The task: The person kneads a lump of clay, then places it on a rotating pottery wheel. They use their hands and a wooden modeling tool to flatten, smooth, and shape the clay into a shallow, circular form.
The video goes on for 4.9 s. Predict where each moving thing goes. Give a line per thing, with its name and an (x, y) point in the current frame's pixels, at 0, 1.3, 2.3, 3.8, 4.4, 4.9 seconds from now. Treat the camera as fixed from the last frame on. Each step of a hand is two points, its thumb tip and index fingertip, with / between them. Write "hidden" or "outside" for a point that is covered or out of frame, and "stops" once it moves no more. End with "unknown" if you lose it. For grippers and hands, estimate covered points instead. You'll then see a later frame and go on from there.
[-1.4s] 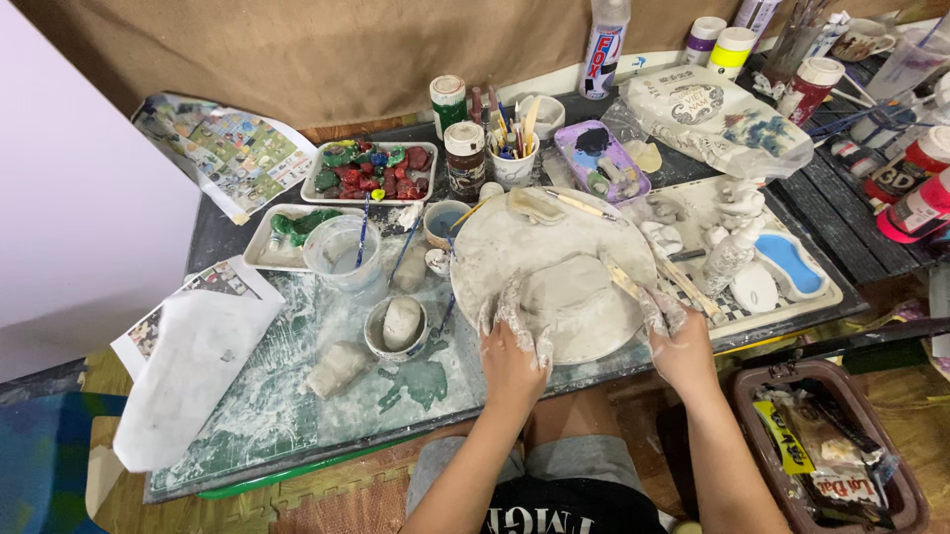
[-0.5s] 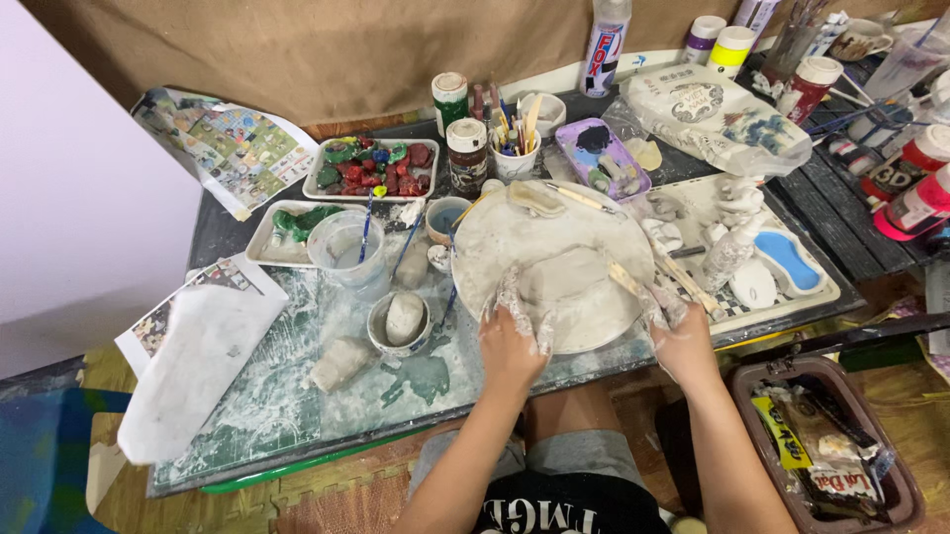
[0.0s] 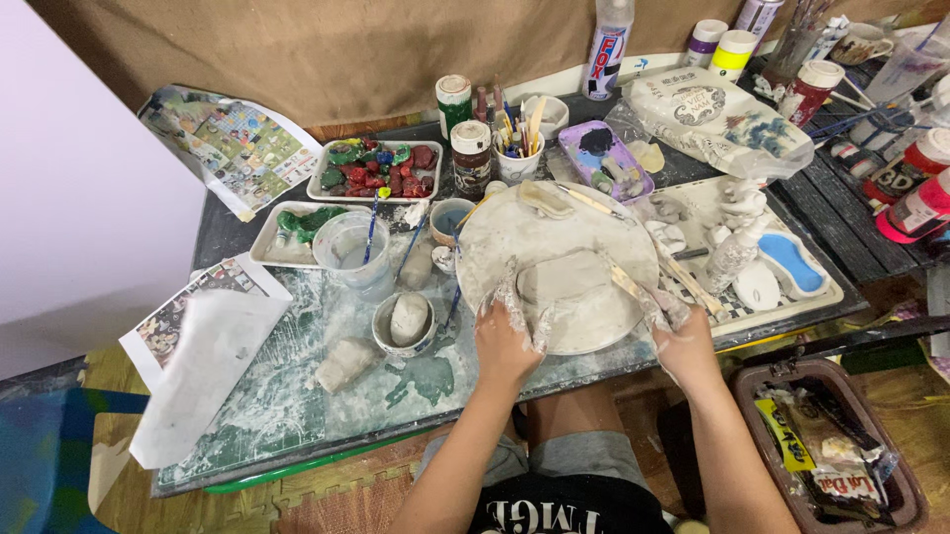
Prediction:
wooden modeling knife: (637, 291) (616, 285) (612, 286) (609, 285) (584, 302) (592, 302)
left hand: (546, 317)/(508, 290) (548, 321)/(510, 288) (549, 322)/(503, 297) (560, 326)/(515, 300) stops
right hand: (649, 313)/(638, 288) (643, 317)/(635, 288) (637, 327)/(639, 296) (623, 309)/(652, 321) (602, 315)/(606, 292) (619, 317)/(602, 307)

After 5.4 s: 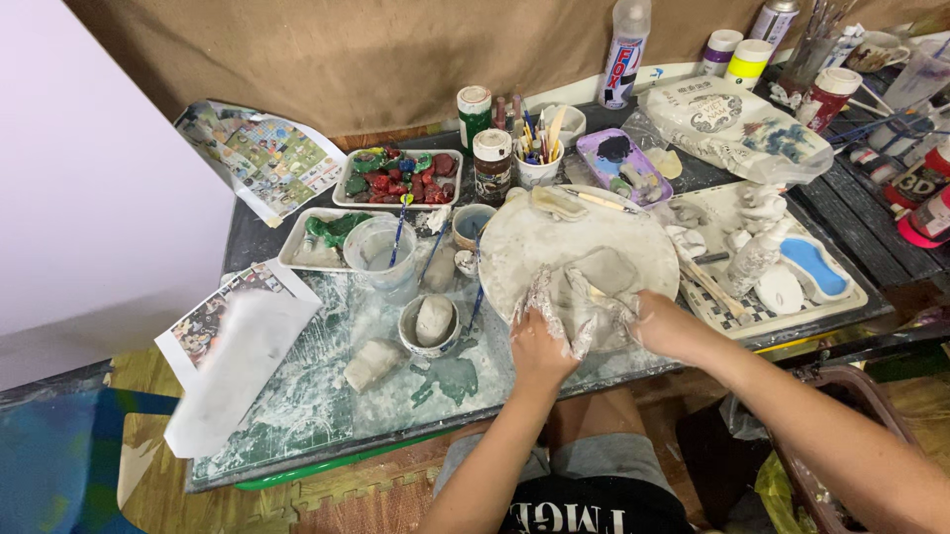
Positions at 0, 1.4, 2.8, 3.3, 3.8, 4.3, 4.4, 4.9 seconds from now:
wooden modeling knife: (609, 298) hidden (688, 252) stops
small gray piece of clay: (576, 307) (593, 291) (581, 273) (635, 274) (617, 293) hidden hidden hidden
left hand: (588, 320)/(542, 287) (636, 297)/(602, 245) (572, 259)/(582, 254) (623, 302)/(613, 264) (562, 275)/(583, 237) (551, 277)/(608, 266) (557, 280)/(612, 268) (557, 261)/(607, 253)
right hand: (632, 321)/(635, 313) (636, 351)/(625, 344) (680, 288)/(695, 266) (676, 264)/(641, 226) (604, 289)/(601, 247) (562, 344)/(554, 286) (563, 319)/(556, 304) (569, 349)/(567, 267)

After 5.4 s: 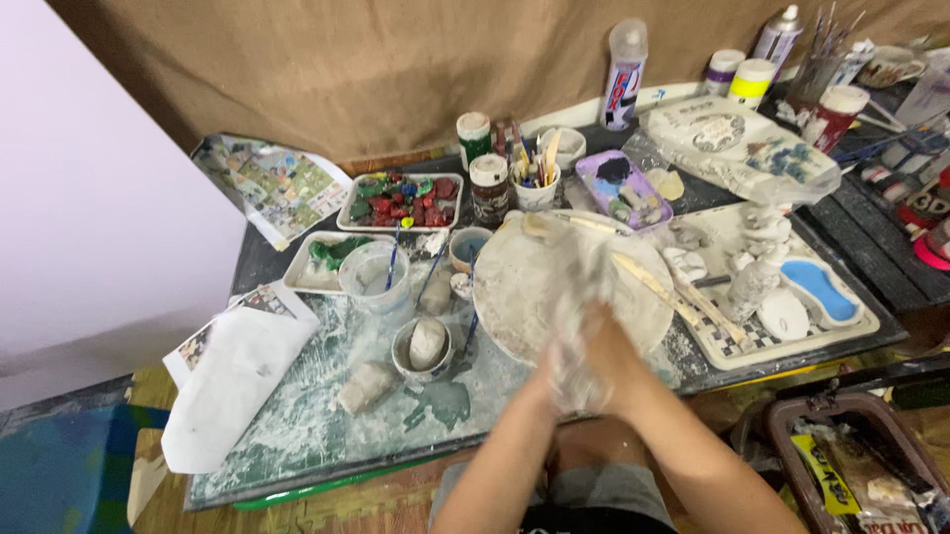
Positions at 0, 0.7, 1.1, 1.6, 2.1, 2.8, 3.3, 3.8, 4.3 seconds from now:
wooden modeling knife: (655, 286) (655, 286) (655, 286) (655, 286) (648, 271) (648, 282) (606, 310) (601, 317) (594, 324)
small gray piece of clay: hidden hidden (585, 310) (597, 307) (526, 291) (515, 288) (523, 299) stops
left hand: (561, 294)/(600, 287) (541, 304)/(603, 312) (504, 294)/(576, 262) (602, 327)/(596, 289) (537, 299)/(535, 280) (521, 290)/(511, 274) (530, 306)/(520, 286) stops
right hand: (547, 355)/(560, 283) (562, 338)/(560, 278) (576, 317)/(589, 254) (631, 278)/(602, 226) (691, 316)/(692, 267) (678, 321)/(674, 298) (637, 347)/(641, 323) (625, 345)/(620, 324) (612, 350)/(602, 320)

